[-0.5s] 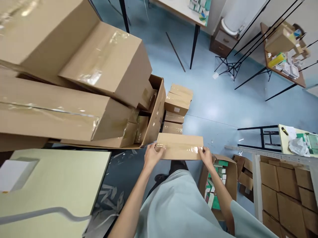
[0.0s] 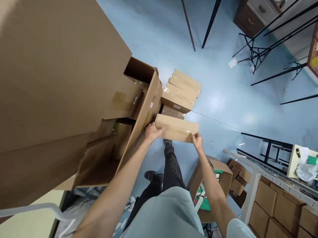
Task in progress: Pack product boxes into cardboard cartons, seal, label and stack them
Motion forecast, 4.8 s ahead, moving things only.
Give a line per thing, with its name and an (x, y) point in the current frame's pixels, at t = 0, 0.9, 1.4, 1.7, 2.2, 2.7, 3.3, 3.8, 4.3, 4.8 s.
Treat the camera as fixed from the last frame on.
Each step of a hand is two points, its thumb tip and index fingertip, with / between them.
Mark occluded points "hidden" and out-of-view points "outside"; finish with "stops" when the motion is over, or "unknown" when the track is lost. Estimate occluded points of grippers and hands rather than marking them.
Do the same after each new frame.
long taped cardboard carton: (177, 128) (174, 116) (174, 116) (174, 116) hidden hidden hidden hidden hidden hidden
left hand: (164, 128)/(158, 124) (167, 135)/(165, 129) (107, 237)/(109, 228) unknown
right hand: (192, 133)/(192, 134) (185, 125)/(187, 122) (129, 208)/(138, 178) outside unknown

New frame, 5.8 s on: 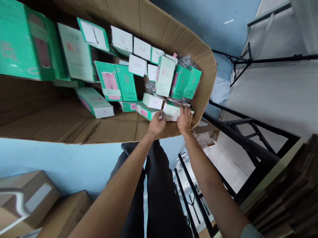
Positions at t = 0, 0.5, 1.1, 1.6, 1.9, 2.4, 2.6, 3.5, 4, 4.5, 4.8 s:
green and pink product box: (172, 110) (173, 123) (177, 185) outside outside outside outside outside outside outside outside
right hand: (180, 117)/(180, 107) (185, 139)/(186, 124) outside/(214, 231) outside outside outside outside outside outside outside outside

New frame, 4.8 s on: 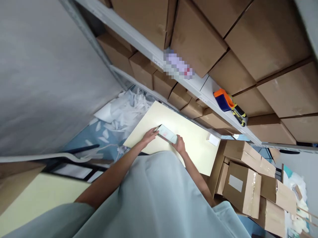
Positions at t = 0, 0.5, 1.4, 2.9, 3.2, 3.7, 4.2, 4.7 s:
green and pink product box: (167, 134) (169, 138) (168, 143) (173, 142) (172, 139) (169, 141) (177, 141) (174, 145)
left hand: (160, 130)/(158, 128) (161, 134)/(159, 131) (157, 139)/(158, 137) (169, 138)/(170, 130) (165, 134)/(159, 132) (160, 132)/(157, 135) (167, 138)/(165, 134) (174, 136)/(172, 132)
right hand: (171, 144)/(175, 136) (172, 149)/(176, 140) (173, 156)/(176, 146) (176, 155)/(176, 145) (175, 151)/(180, 139) (177, 148)/(182, 143) (188, 146)/(188, 144) (181, 151)/(179, 153)

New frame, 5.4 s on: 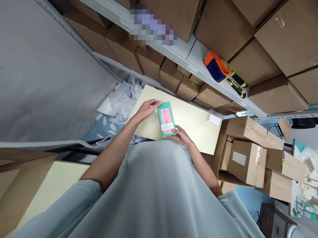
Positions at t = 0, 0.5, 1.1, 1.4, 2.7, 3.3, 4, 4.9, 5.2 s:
left hand: (163, 101)/(162, 105) (160, 106)/(158, 99) (156, 115)/(156, 105) (158, 127)/(159, 121) (164, 132)/(157, 119) (162, 135)/(164, 130) (164, 135)/(158, 123) stops
right hand: (171, 130)/(171, 127) (162, 127)/(169, 117) (168, 106)/(174, 101) (171, 109)/(176, 105) (172, 110)/(178, 107) (176, 112)/(179, 110) (172, 112)/(179, 109) (169, 111)/(176, 107) (170, 111)/(176, 107)

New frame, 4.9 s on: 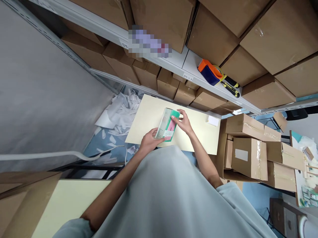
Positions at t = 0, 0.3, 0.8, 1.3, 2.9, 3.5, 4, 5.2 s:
green and pink product box: (167, 125) (171, 126) (170, 126) (169, 125) (160, 133) (159, 125) (151, 131) (150, 109)
left hand: (168, 138)/(162, 130) (169, 138)/(163, 129) (168, 140)/(166, 133) (165, 138)/(161, 129) (157, 133)/(151, 132) (147, 137)/(152, 128) unknown
right hand: (171, 117)/(176, 112) (172, 117)/(176, 112) (170, 117)/(174, 110) (170, 115)/(174, 110) (162, 145)/(157, 143) (159, 122)/(161, 113) (152, 110)/(160, 114) (144, 96)/(148, 95)

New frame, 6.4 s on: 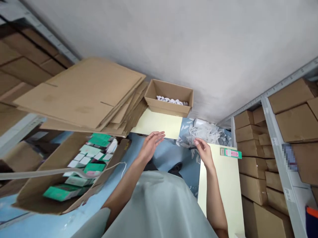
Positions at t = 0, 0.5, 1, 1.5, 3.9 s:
flattened cardboard carton: (82, 91) (82, 91) (82, 91) (84, 94) (231, 198)
left hand: (160, 134)/(158, 135) (64, 132)/(69, 133) (58, 129)/(56, 127) (50, 123)/(54, 123) (237, 167)/(237, 163)
right hand: (195, 141)/(194, 139) (109, 129)/(117, 128) (83, 129)/(89, 121) (80, 131)/(82, 120) unknown

